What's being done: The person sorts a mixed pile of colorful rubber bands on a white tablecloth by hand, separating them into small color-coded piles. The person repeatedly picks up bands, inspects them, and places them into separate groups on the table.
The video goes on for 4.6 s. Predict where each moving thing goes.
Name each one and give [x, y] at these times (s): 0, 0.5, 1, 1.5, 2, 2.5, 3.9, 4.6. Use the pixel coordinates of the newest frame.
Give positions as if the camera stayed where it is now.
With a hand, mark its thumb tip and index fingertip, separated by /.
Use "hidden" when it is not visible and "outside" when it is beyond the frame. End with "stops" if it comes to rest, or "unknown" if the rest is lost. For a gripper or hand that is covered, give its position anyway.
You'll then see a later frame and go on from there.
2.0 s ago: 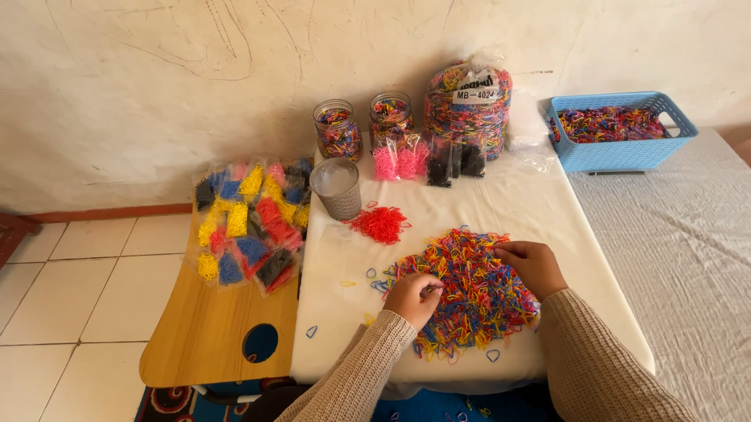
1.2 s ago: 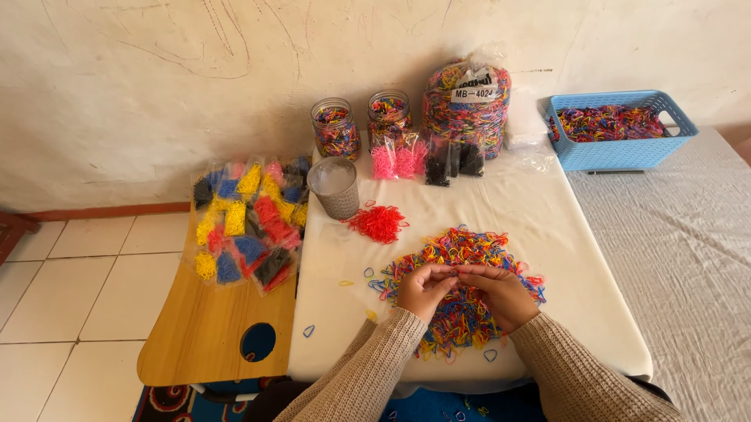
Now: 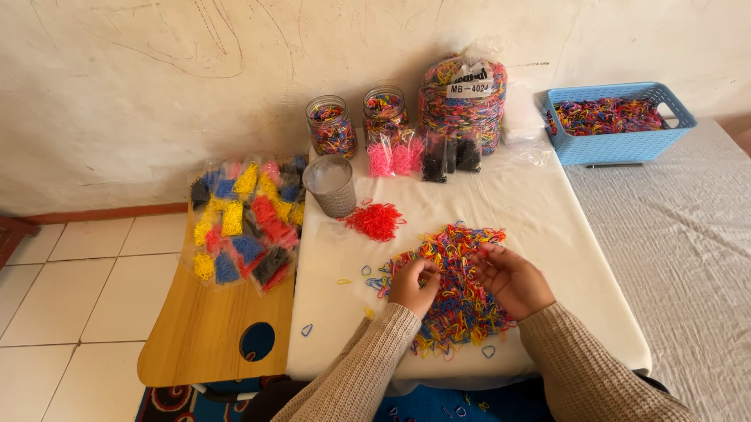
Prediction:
bunch of red rubber bands: [490, 274] hidden hidden hidden hidden [470, 276] [463, 280] hidden
left hand: [436, 277]/[439, 272] [445, 301]/[440, 298] [436, 310]/[432, 300] [442, 277]/[441, 261] [435, 272]/[433, 262] stops
right hand: [491, 252]/[483, 244] [463, 261]/[456, 260] [445, 251]/[446, 247] [446, 267]/[444, 272] [447, 262]/[448, 268] [454, 257]/[451, 261] [458, 265]/[440, 266] [446, 265]/[437, 269]

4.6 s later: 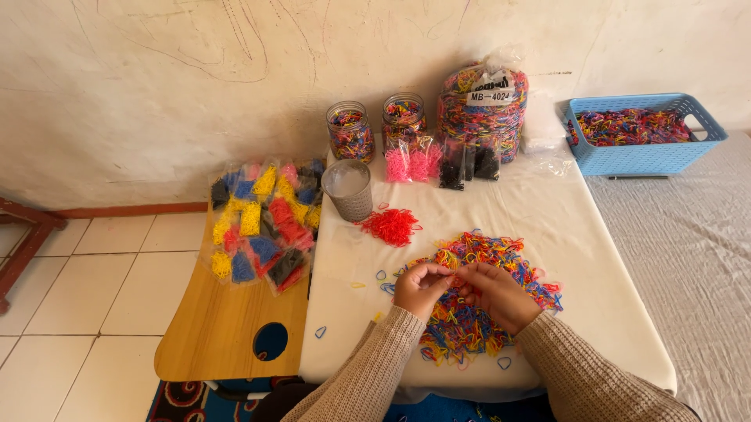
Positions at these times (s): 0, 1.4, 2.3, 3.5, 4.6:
left hand: [451, 279]/[449, 272] [441, 276]/[444, 267] [448, 297]/[452, 294] [456, 290]/[452, 286] [461, 280]/[457, 275]
right hand: [465, 272]/[454, 276] [476, 267]/[468, 263] [467, 288]/[475, 287] [482, 272]/[482, 272] [479, 280]/[473, 277]

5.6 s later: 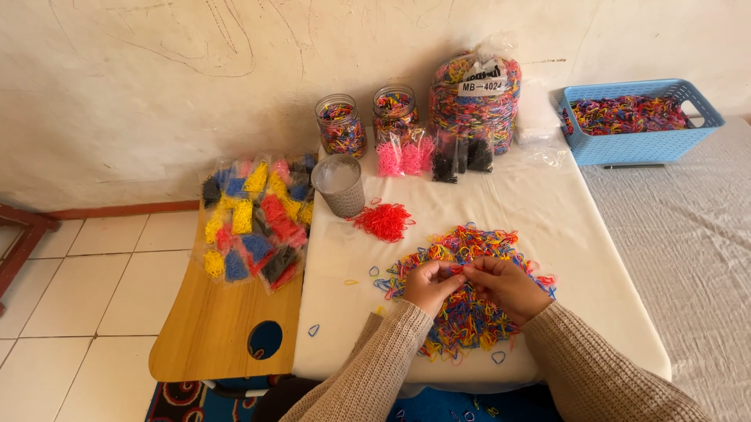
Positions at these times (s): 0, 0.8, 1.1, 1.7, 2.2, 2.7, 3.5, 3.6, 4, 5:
left hand: [468, 277]/[462, 268] [469, 269]/[464, 256] [461, 262]/[467, 253] [440, 279]/[450, 263] [460, 288]/[457, 285] [479, 290]/[484, 287] [472, 280]/[471, 278] [470, 279]/[468, 275] [464, 278]/[465, 274] [454, 282]/[450, 270]
right hand: [467, 273]/[465, 277] [482, 259]/[477, 259] [486, 259]/[477, 254] [501, 263]/[489, 254] [497, 265]/[483, 261] [487, 270]/[473, 272] [500, 260]/[490, 257] [487, 267]/[476, 268] [464, 279]/[456, 273] [461, 279]/[452, 271]

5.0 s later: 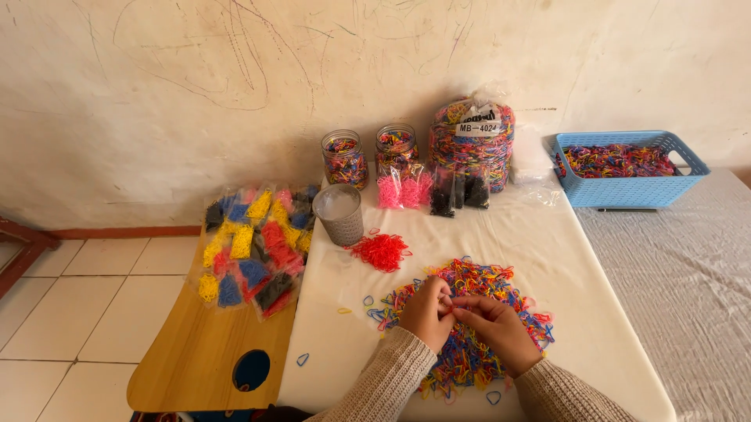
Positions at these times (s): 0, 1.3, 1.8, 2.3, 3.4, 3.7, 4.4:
left hand: [450, 313]/[446, 300] [445, 374]/[448, 339] [461, 318]/[461, 303] [447, 323]/[443, 327] [445, 327]/[438, 323] [460, 311]/[453, 311] [444, 306]/[447, 300]
right hand: [457, 311]/[448, 303] [540, 326]/[544, 312] [491, 298]/[491, 293] [496, 297]/[491, 290] [477, 325]/[481, 331] [459, 307]/[455, 313] [478, 293]/[473, 297]

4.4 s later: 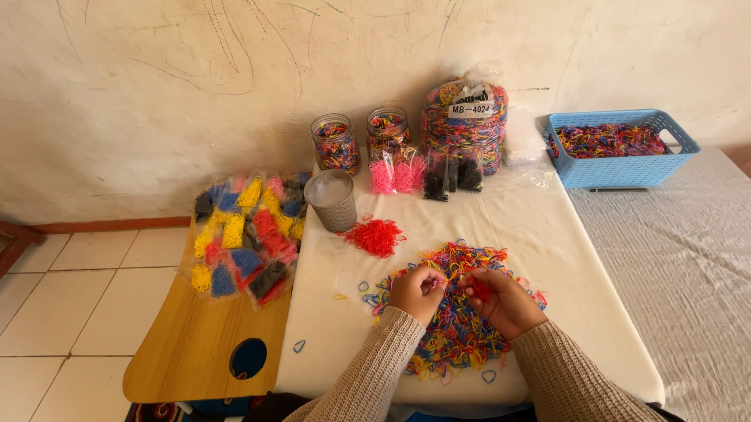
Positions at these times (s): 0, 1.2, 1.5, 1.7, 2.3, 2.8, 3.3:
left hand: [441, 288]/[444, 282] [446, 290]/[440, 278] [447, 292]/[449, 278] [445, 289]/[446, 275] [451, 288]/[452, 278] [441, 287]/[451, 273] [440, 283]/[449, 264]
right hand: [475, 274]/[470, 277] [465, 282]/[454, 287] [460, 281]/[456, 284] [479, 274]/[470, 274] [456, 283]/[458, 296] [476, 273]/[467, 275] [473, 275]/[462, 276]

